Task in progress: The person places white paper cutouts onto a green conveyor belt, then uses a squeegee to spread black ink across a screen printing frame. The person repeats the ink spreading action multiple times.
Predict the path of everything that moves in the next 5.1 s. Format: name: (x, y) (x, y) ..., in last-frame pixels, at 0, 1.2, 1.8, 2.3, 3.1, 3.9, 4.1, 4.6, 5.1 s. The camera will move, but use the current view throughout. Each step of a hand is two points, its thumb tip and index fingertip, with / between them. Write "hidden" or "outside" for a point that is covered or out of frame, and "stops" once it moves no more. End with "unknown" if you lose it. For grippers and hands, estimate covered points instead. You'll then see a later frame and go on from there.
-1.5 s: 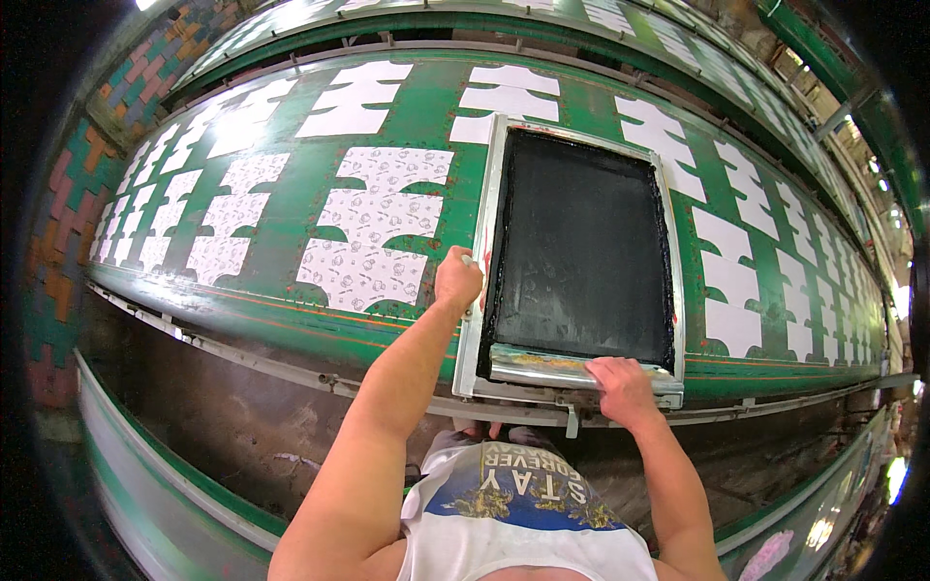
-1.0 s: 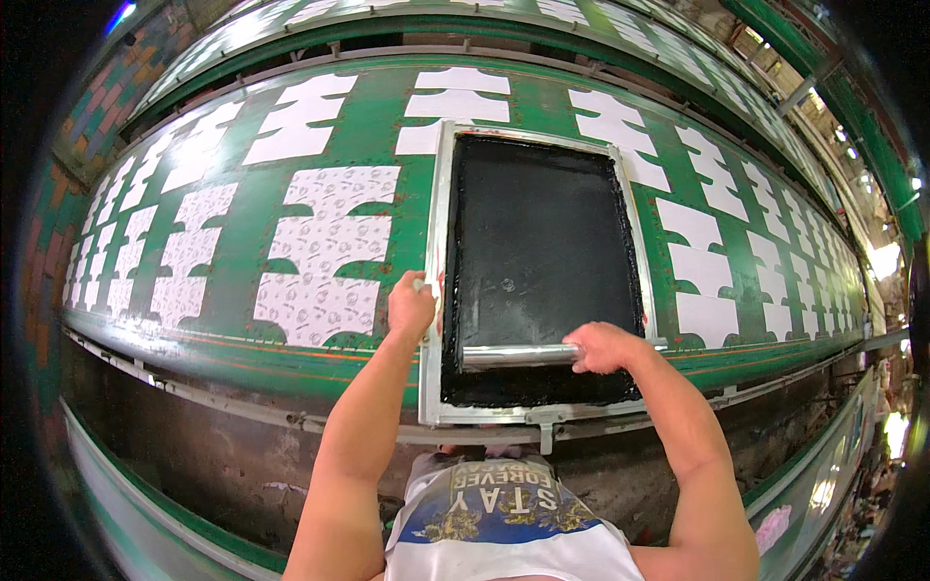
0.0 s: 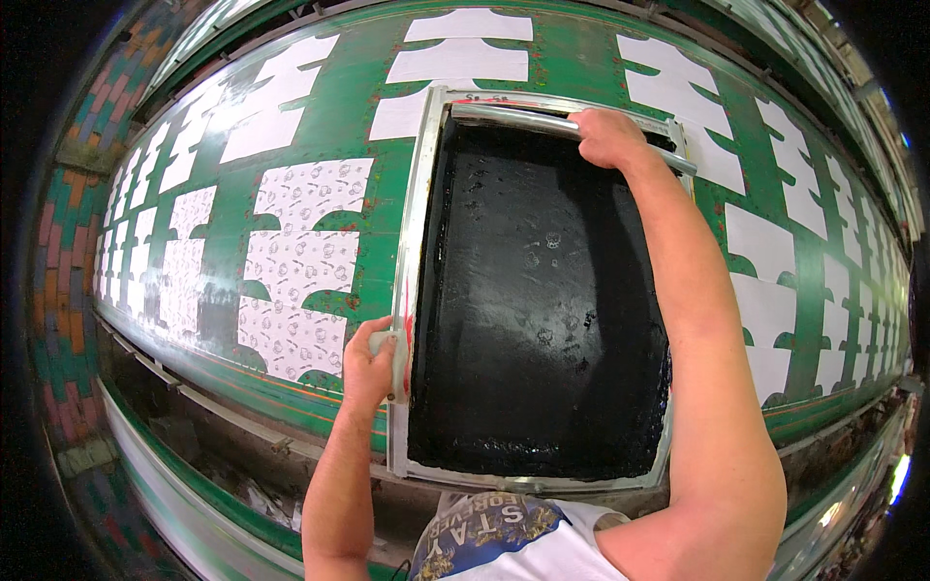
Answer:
metal screen printing frame with black mesh: (543, 290) (557, 312) (549, 285) (555, 299) (613, 307) (756, 323) stops
paint-stained metal squeegee: (578, 131) (539, 457) (539, 479) (525, 450) (565, 469) (714, 446) (719, 444) (723, 440) (734, 444)
left hand: (392, 339)/(392, 320) (399, 311)/(393, 292) (378, 294)/(370, 287) (371, 301)/(379, 298) (390, 298)/(394, 310) (667, 337)/(651, 333) (677, 337)/(657, 333) (685, 338)/(663, 333) (693, 338)/(662, 330)
right hand: (594, 140)/(579, 131) (556, 468)/(542, 452) (578, 492)/(586, 469) (647, 438)/(653, 419) (694, 444)/(697, 427) (778, 418)/(779, 408) (781, 417)/(781, 407) (783, 418)/(787, 405) (746, 460)/(746, 447)

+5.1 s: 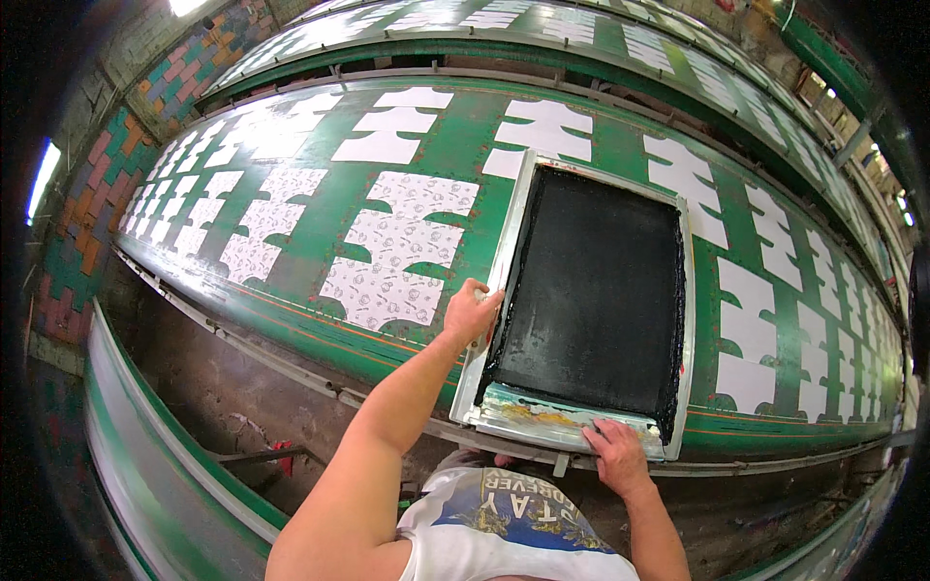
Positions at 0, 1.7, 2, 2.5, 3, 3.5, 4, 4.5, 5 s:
metal screen printing frame with black mesh: (593, 299) (590, 300) (590, 299) (595, 305) (596, 309) (592, 307) (601, 311) (601, 307) (632, 305)
paint-stained metal squeegee: (573, 426) (622, 198) (619, 209) (609, 309) (583, 419) (576, 429) (564, 429) (568, 436) (595, 435)
left hand: (501, 293)/(482, 292) (472, 313)/(471, 310) (468, 310)/(468, 306) (470, 302)/(471, 296) (479, 294)/(478, 286) (469, 287)/(466, 280) (456, 287)/(449, 284) (466, 291)/(457, 291) (481, 278)/(476, 291)
right hand: (597, 453)/(587, 430) (627, 207)/(617, 201) (625, 217)/(614, 211) (616, 316)/(606, 304) (596, 431)/(585, 411) (582, 462)/(575, 427) (667, 434)/(675, 419) (666, 436)/(671, 425) (698, 430)/(696, 423)

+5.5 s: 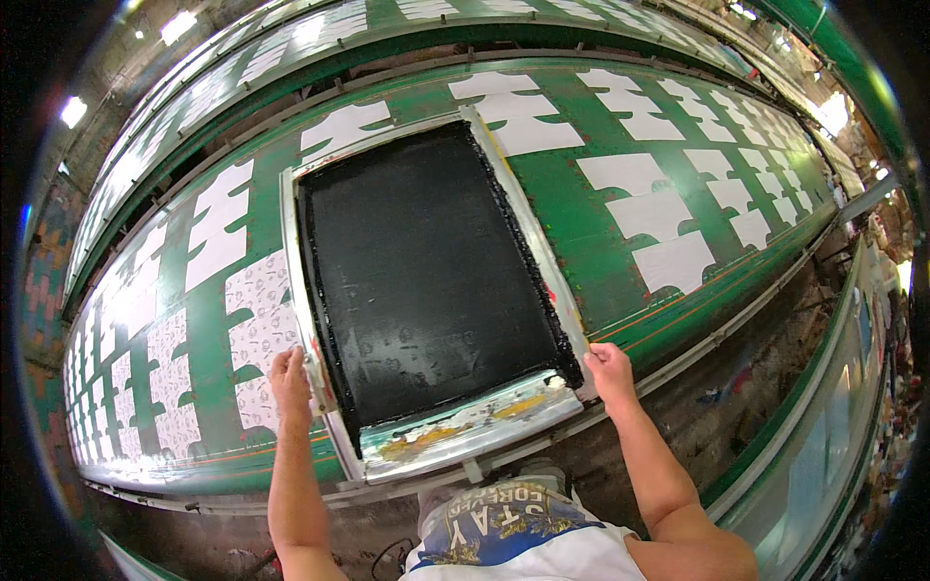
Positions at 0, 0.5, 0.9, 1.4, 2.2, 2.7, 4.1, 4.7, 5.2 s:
metal screen printing frame with black mesh: (427, 282) (491, 270) (486, 276) (485, 284) (481, 286) (485, 285) (477, 279) (485, 282) (492, 288)
paint-stained metal squeegee: (472, 428) (537, 408) (532, 407) (534, 403) (522, 361) (517, 351) (452, 175) (505, 297) (542, 401)
left hand: (297, 350)/(301, 357) (359, 341)/(359, 344) (368, 342)/(361, 343) (372, 343)/(364, 336) (372, 325)/(368, 329) (369, 332)/(362, 335) (372, 360)/(370, 359) (370, 345)/(367, 341) (369, 338)/(365, 333)
right hand: (584, 354)/(588, 349) (631, 345)/(633, 337) (625, 361)/(630, 337) (574, 407)/(557, 397) (539, 366)/(514, 351) (532, 357)/(505, 348) (461, 176)/(448, 174) (520, 297)/(501, 294) (556, 405)/(533, 393)

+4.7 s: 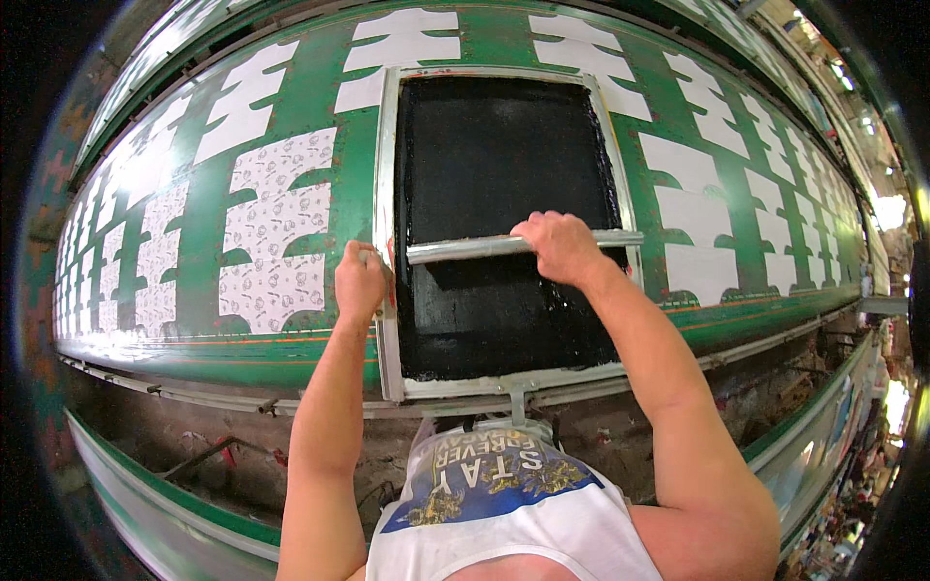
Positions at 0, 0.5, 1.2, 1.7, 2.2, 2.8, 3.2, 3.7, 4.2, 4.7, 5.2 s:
metal screen printing frame with black mesh: (509, 221) (514, 229) (498, 218) (513, 221) (526, 215) (644, 208) (690, 220) (700, 223) stops
paint-stained metal squeegee: (526, 243) (530, 362) (536, 370) (526, 371) (532, 374) (650, 344) (703, 340) (711, 337) (711, 335) (718, 328) (718, 288)
left hand: (369, 253)/(367, 248) (370, 245)/(368, 240) (355, 249)/(349, 250) (362, 243)/(350, 253) (358, 244)/(356, 254) (490, 203)/(487, 218) (589, 229)/(582, 237) (614, 234)/(597, 236) (622, 233)/(602, 236) (619, 239)/(609, 232) (626, 233)/(609, 235)
right hand: (541, 247)/(522, 238) (543, 371)/(524, 351) (633, 354)/(641, 327) (632, 339)/(631, 330) (651, 340)/(646, 331) (713, 315)/(709, 311) (744, 313)/(740, 310) (748, 317)/(745, 311) (722, 358)/(722, 339) (723, 334)/(718, 319) (725, 303)/(721, 292)

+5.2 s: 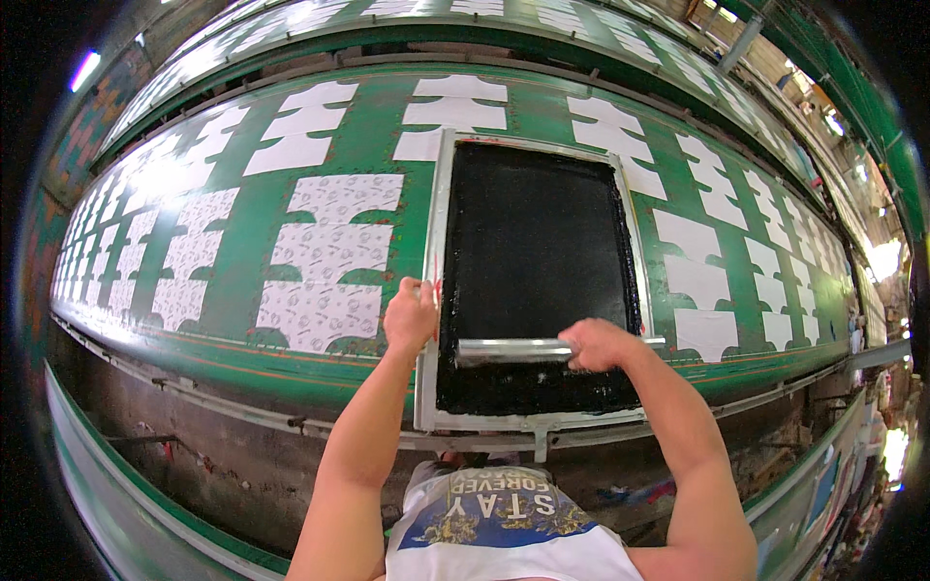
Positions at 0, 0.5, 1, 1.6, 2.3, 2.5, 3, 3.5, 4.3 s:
metal screen printing frame with black mesh: (535, 273) (537, 269) (536, 266) (541, 278) (546, 286) (544, 284) (530, 276) (547, 279) (614, 270)
paint-stained metal squeegee: (561, 349) (553, 184) (551, 167) (557, 269) (554, 404) (552, 411) (558, 409) (553, 412) (617, 396)
left hand: (427, 283)/(418, 286) (423, 291)/(413, 297) (424, 293)/(413, 298) (421, 285)/(409, 292) (423, 275)/(411, 277) (421, 274)/(408, 272) (404, 279)/(383, 276) (398, 280)/(391, 293) (452, 264)/(450, 267)
right hand: (575, 368)/(571, 354) (559, 191)/(550, 187) (556, 174)/(547, 170) (564, 273)/(553, 266) (564, 415)/(548, 394) (563, 425)/(546, 401) (641, 397)/(652, 371) (637, 397)/(640, 385) (689, 379)/(689, 370)

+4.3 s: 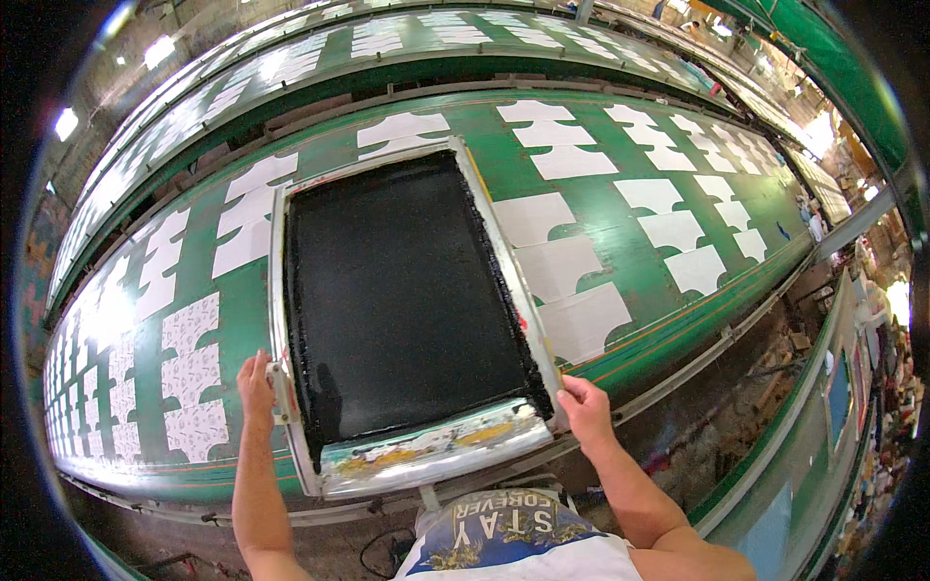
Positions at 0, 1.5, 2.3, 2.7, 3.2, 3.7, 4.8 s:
metal screen printing frame with black mesh: (407, 308) (543, 283) (551, 286) (548, 283) (544, 273) (538, 274) (551, 290)
paint-stained metal squeegee: (436, 450) (594, 398) (605, 385) (587, 330) (523, 204) (509, 182) (598, 385)
left hand: (264, 361)/(268, 362) (445, 324)/(434, 333) (461, 319)/(441, 327) (456, 325)/(439, 331) (453, 330)/(439, 339) (455, 336)/(444, 344) (447, 317)/(433, 324)
right hand: (557, 392)/(559, 379) (651, 368)/(650, 343) (617, 386)/(600, 378) (602, 340)/(593, 332) (532, 206)/(523, 203) (520, 182)/(511, 181) (614, 387)/(598, 378)

